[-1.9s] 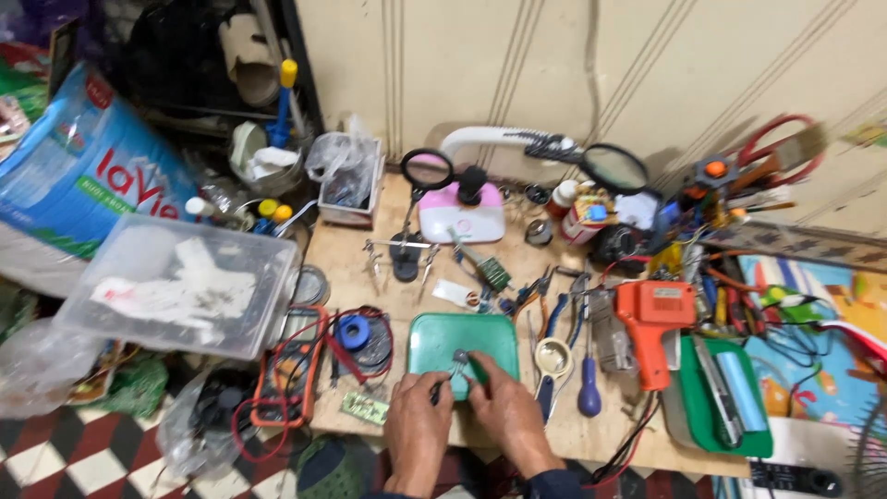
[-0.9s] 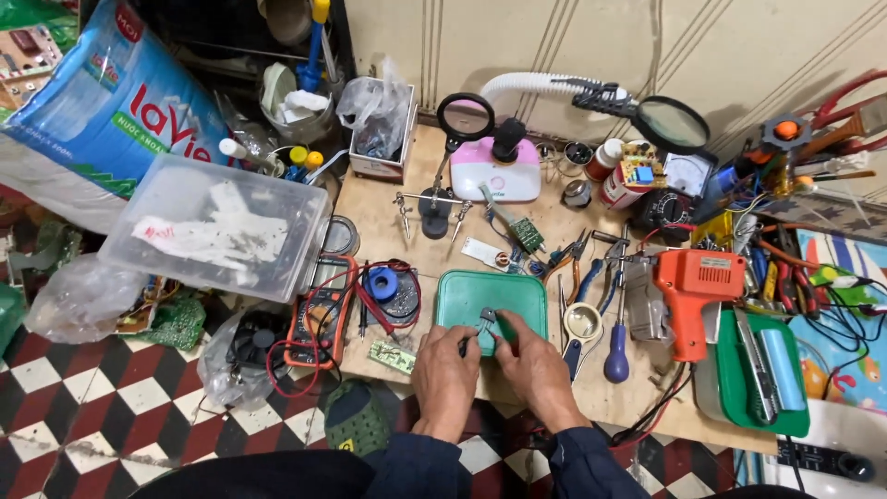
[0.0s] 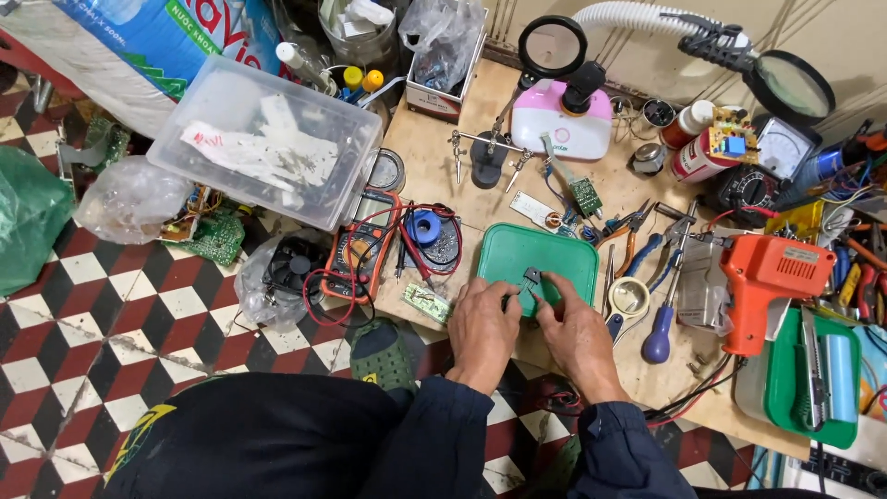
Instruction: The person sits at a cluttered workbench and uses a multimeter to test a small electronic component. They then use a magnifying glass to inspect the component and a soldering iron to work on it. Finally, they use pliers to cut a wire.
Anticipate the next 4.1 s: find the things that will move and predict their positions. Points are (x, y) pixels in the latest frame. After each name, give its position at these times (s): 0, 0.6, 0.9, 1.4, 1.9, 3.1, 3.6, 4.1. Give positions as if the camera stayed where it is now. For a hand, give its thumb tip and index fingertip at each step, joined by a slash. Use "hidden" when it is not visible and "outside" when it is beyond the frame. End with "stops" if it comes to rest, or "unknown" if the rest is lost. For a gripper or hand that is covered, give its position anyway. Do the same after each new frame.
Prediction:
small black transistor with metal legs: (532, 276) (532, 275) (533, 275) (532, 275) (532, 277) (551, 269) (629, 299) (812, 429)
left hand: (515, 295)/(514, 294) (515, 298)/(513, 295) (513, 296)/(514, 293) (511, 297)/(512, 293) (510, 302)/(512, 297) (558, 282)/(552, 270) (638, 318)/(621, 304) (807, 453)/(782, 454)

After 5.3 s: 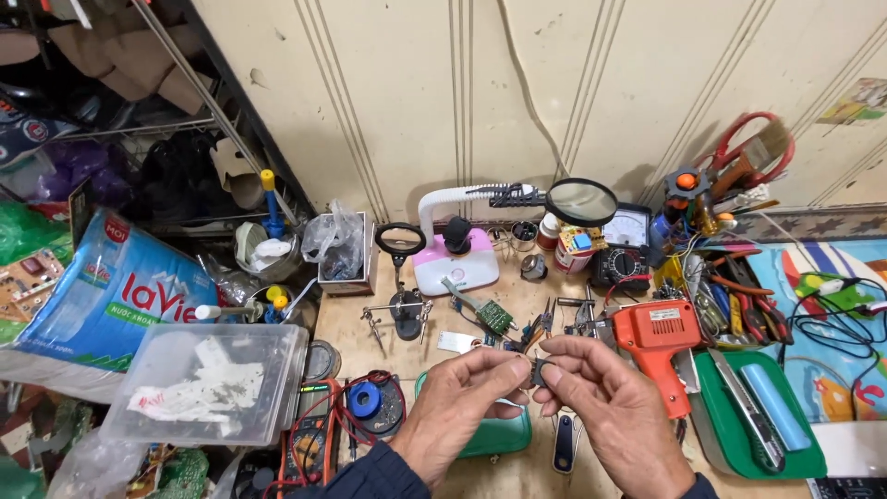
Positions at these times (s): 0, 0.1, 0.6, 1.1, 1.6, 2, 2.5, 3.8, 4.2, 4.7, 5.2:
small black transistor with metal legs: (539, 371) (538, 374) (524, 381) (517, 370) hidden hidden hidden hidden (437, 379) (469, 423) (462, 433)
orange-handled needle-nose pliers: (542, 326) (542, 326) (542, 326) (542, 326) (542, 326) (542, 326) (542, 326) (711, 339) (566, 479) (519, 458) (500, 458)
left hand: (521, 364)/(529, 365) (517, 361)/(523, 365) (504, 362)/(510, 368) (509, 354)/(506, 353) (426, 337)/(430, 335) (409, 349)/(414, 351) (420, 365)/(432, 356) (431, 373)/(435, 356) (445, 392)/(452, 376) (474, 446)/(476, 424) (473, 452)/(471, 436)
right hand: (547, 375)/(541, 350) (545, 379)/(538, 354) (533, 390)/(526, 361) (533, 374)/(526, 341) (581, 368)/(576, 365) (560, 357)/(564, 354) (548, 350)/(556, 348) (724, 398)/(738, 354) outside/(538, 457) (501, 472)/(491, 475) (491, 476)/(487, 443)

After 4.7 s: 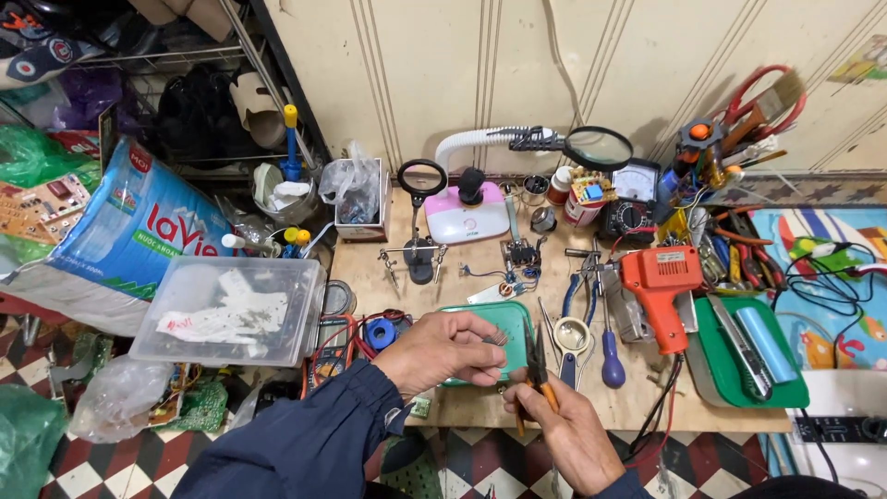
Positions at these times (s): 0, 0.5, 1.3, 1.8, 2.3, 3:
orange-handled needle-nose pliers: (538, 374) (521, 373) (526, 376) (523, 374) (530, 374) (594, 363)
left hand: (501, 356)/(500, 342) (498, 364)/(494, 353) (502, 365)/(501, 351) (499, 365)/(497, 350) (497, 361)/(498, 349) (480, 349)/(495, 335)
right hand: (522, 384)/(511, 390) (513, 386)/(507, 363) (513, 390)/(515, 388) (515, 390)/(515, 365) (519, 389)/(512, 387) (579, 369)/(596, 359)

